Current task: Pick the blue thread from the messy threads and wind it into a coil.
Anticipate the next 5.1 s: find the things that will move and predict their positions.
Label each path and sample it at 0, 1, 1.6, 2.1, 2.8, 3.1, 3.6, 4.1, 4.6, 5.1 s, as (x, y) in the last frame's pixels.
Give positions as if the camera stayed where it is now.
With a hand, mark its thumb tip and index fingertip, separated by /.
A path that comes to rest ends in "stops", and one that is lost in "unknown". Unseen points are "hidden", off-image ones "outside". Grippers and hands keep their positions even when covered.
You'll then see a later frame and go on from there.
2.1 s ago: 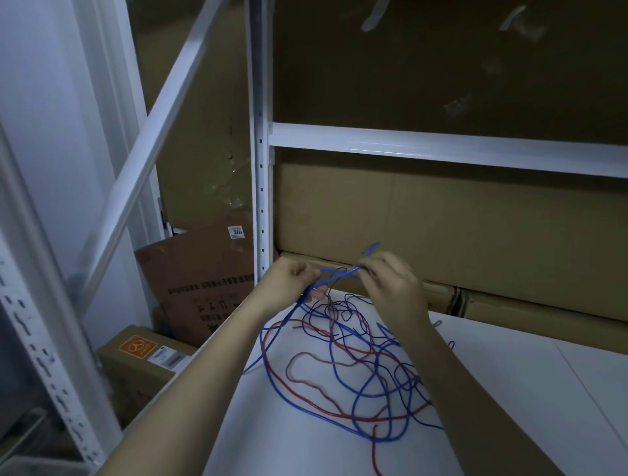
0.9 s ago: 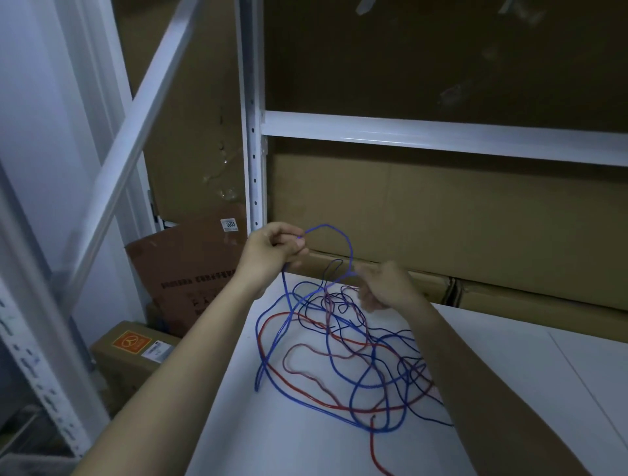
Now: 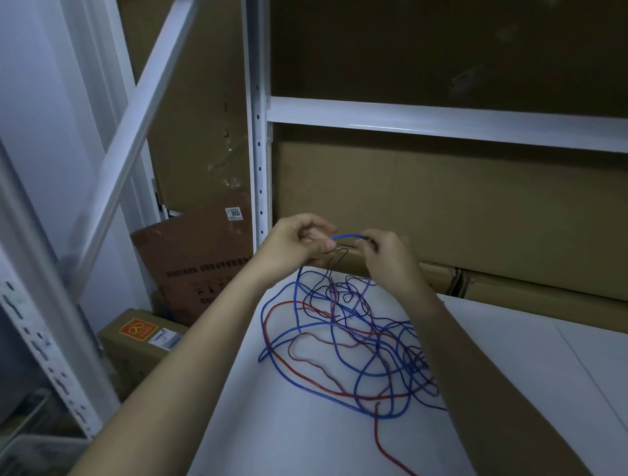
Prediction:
thick blue thread: (345, 238) (346, 340) (336, 332) (334, 326) (300, 251) (284, 281) (285, 312) (285, 290) (275, 284) (269, 300)
left hand: (333, 239)/(336, 230) (286, 345)/(288, 347) (271, 331)/(276, 336) (267, 333)/(282, 341) (282, 259)/(293, 280) (259, 241)/(278, 240) (278, 257)/(284, 270) (277, 284)/(286, 303) (269, 281)/(261, 301) (254, 256)/(262, 273)
right hand: (355, 239)/(353, 247) (380, 243)/(372, 233) (378, 263)/(368, 260) (372, 282)/(359, 285) (323, 261)/(313, 263) (294, 295)/(290, 284) (290, 317)/(295, 320) (305, 277)/(310, 277) (286, 279)/(279, 283) (273, 330)/(270, 322)

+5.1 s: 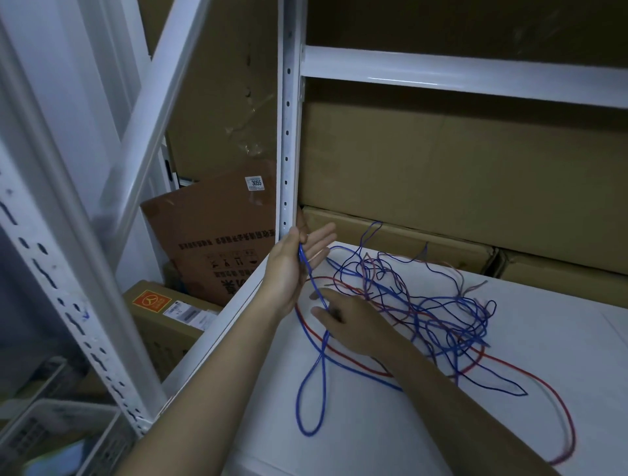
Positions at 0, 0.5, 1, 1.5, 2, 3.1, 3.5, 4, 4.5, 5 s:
thick blue thread: (311, 275) (323, 301) (328, 263) (344, 233) (343, 220) (369, 245) (361, 243) (348, 244) (347, 239) (322, 255)
left hand: (295, 225)/(307, 244) (322, 266)/(314, 280) (316, 258)/(311, 274) (268, 232)/(274, 249) (293, 236)/(299, 257) (357, 249)/(365, 275) (347, 239)/(358, 266) (321, 240)/(334, 254) (322, 227)/(333, 244) (310, 224)/(324, 229)
right hand: (313, 306)/(309, 298) (335, 298)/(339, 309) (353, 294)/(342, 299) (429, 245)/(419, 248) (417, 232)/(411, 237) (379, 247)/(377, 237) (371, 249)/(365, 255) (380, 282)/(377, 280) (419, 236)/(412, 239) (355, 299)/(356, 288)

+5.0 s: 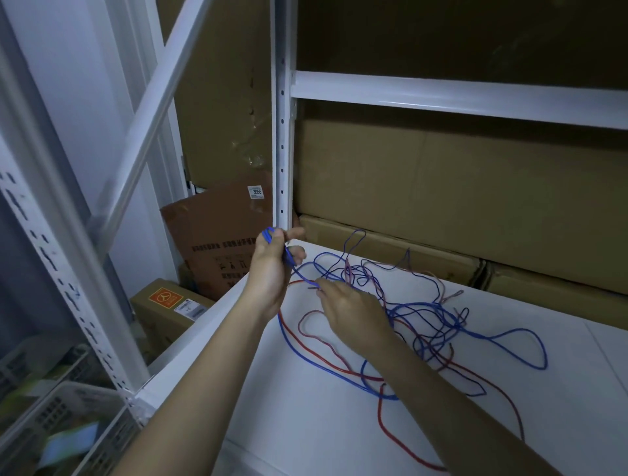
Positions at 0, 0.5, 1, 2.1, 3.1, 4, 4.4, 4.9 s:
thick blue thread: (289, 257) (307, 250) (322, 266) (367, 272) (445, 171) (309, 146) (272, 190) (286, 251)
left hand: (277, 229)/(288, 234) (317, 258)/(310, 266) (325, 252)/(324, 277) (381, 284)/(371, 291) (434, 143)/(440, 177) (286, 104)/(291, 133) (280, 189)/(285, 188) (301, 260)/(290, 273)
right hand: (318, 298)/(321, 289) (332, 288)/(334, 294) (343, 248)/(340, 251) (390, 310)/(384, 296) (460, 180)/(457, 190) (329, 172)/(321, 195) (285, 259)/(277, 286) (298, 295)/(289, 299)

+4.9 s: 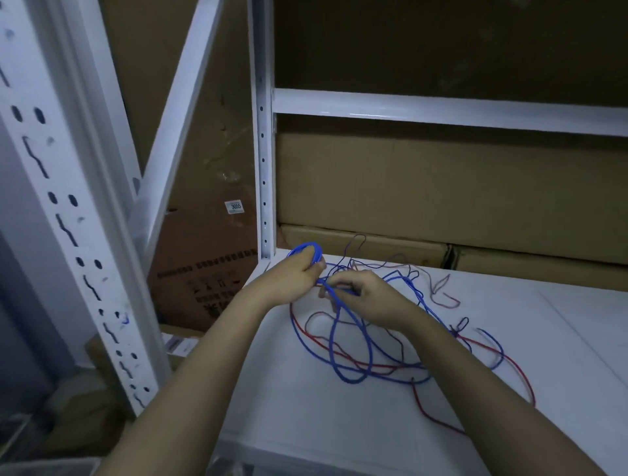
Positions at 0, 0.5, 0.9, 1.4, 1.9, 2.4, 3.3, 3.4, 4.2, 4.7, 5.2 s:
thick blue thread: (310, 253) (304, 277) (282, 273) (277, 254) (263, 246) (242, 248) (299, 268) (301, 265) (333, 290) stops
left hand: (325, 259)/(315, 273) (318, 281)/(316, 292) (297, 272)/(280, 290) (288, 251)/(295, 257) (272, 238)/(282, 249) (249, 238)/(260, 249) (301, 250)/(309, 260) (308, 257)/(312, 264) (341, 280)/(342, 305) (345, 280)/(343, 302) (330, 267)/(334, 290)
right hand: (329, 291)/(322, 297) (322, 279)/(320, 296) (375, 255)/(373, 263) (337, 264)/(325, 242) (328, 286)/(344, 307) (347, 299)/(367, 326) (326, 314)/(325, 314) (328, 313)/(327, 313) (344, 297)/(357, 287) (353, 282)/(343, 283) (351, 284)/(351, 299)

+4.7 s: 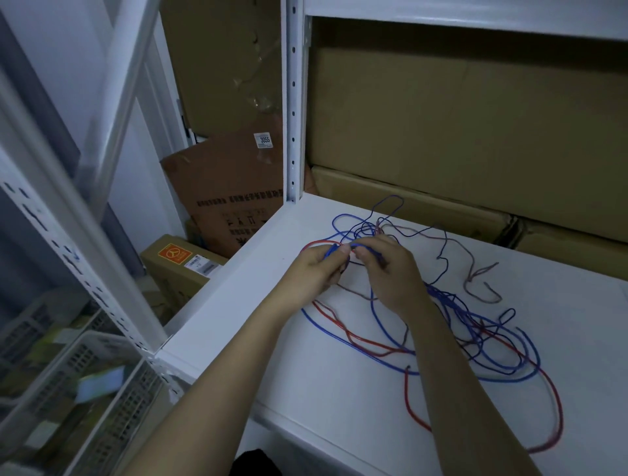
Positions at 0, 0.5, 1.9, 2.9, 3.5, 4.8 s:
thick blue thread: (334, 251) (340, 248) (347, 245) (354, 246) (359, 243) (321, 217)
left hand: (348, 244)/(340, 270) (335, 226)/(333, 253) (344, 221)/(358, 231) (371, 259)/(354, 269) (369, 248)/(374, 264) (352, 232)/(332, 245)
right hand: (361, 247)/(350, 246) (361, 249)/(357, 266) (353, 294)/(360, 300) (387, 245)/(379, 245) (406, 251)/(397, 235) (399, 201)/(391, 210)

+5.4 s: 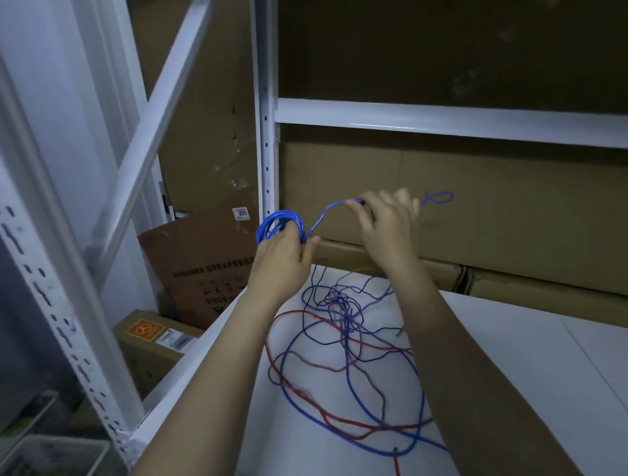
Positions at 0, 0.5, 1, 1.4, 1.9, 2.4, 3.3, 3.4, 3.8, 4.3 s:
thick blue thread: (283, 226) (317, 285) (284, 289) (293, 279) (317, 306) (307, 280) (257, 282) (253, 280) (287, 271) (271, 263)
left hand: (314, 235)/(298, 246) (310, 262)/(307, 294) (265, 266)/(276, 283) (311, 276)/(314, 285) (337, 318)/(320, 324) (321, 282)/(298, 296) (271, 276)/(263, 293) (264, 272)/(259, 288) (299, 263)/(293, 281) (282, 255)/(289, 267)
right hand: (346, 200)/(357, 210) (328, 276)/(326, 287) (328, 302)/(326, 300) (323, 328)/(320, 305) (347, 301)/(344, 304) (354, 282)/(356, 262) (415, 284)/(416, 291) (415, 287)/(415, 293) (365, 274)/(359, 261) (344, 278)/(344, 280)

